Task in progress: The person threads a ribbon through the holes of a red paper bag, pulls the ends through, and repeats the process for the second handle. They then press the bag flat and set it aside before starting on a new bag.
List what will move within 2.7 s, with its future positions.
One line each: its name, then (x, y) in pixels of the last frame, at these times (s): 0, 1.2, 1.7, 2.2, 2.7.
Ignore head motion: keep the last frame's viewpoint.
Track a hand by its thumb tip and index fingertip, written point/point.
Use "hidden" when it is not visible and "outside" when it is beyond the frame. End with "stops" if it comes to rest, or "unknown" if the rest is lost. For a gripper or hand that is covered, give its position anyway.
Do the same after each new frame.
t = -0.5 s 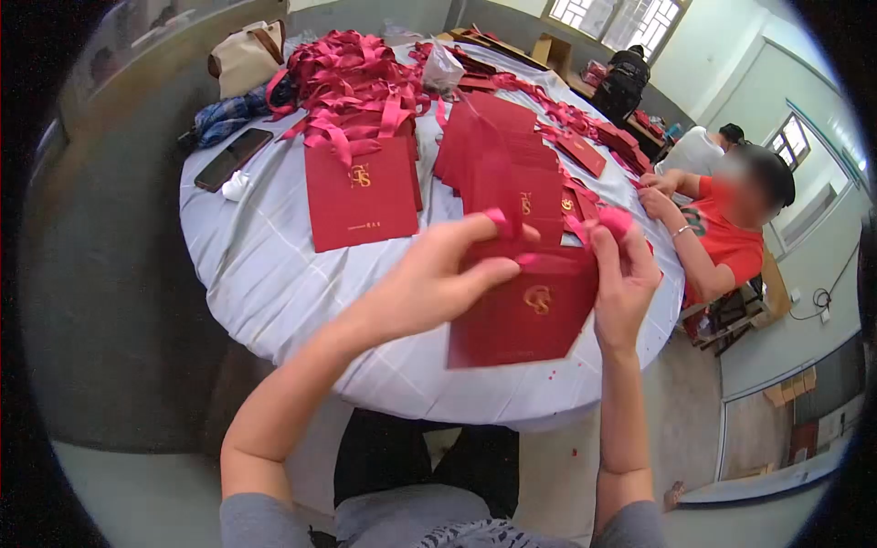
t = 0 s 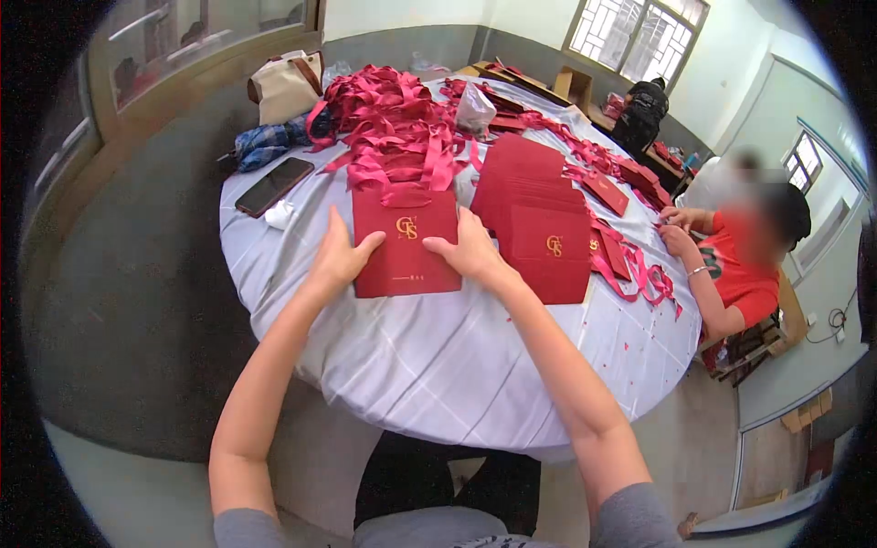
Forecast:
red paper bag with ribbon handles: (406, 244) (410, 195) (411, 201) (419, 196) (419, 196)
stack of red bags with ribbon handles: (401, 189) (406, 145) (407, 152) (408, 143) (408, 143)
flat red paper bag without handles: (550, 255) (550, 255) (550, 255) (550, 255) (551, 315)
left hand: (378, 231)/(327, 198) (391, 169)/(370, 146) (401, 178)/(358, 151) (541, 233)/(556, 204) (545, 274)/(553, 261)
right hand: (425, 241)/(451, 212) (411, 172)/(421, 152) (426, 203)/(452, 164) (622, 278)/(631, 265) (628, 277)/(630, 273)

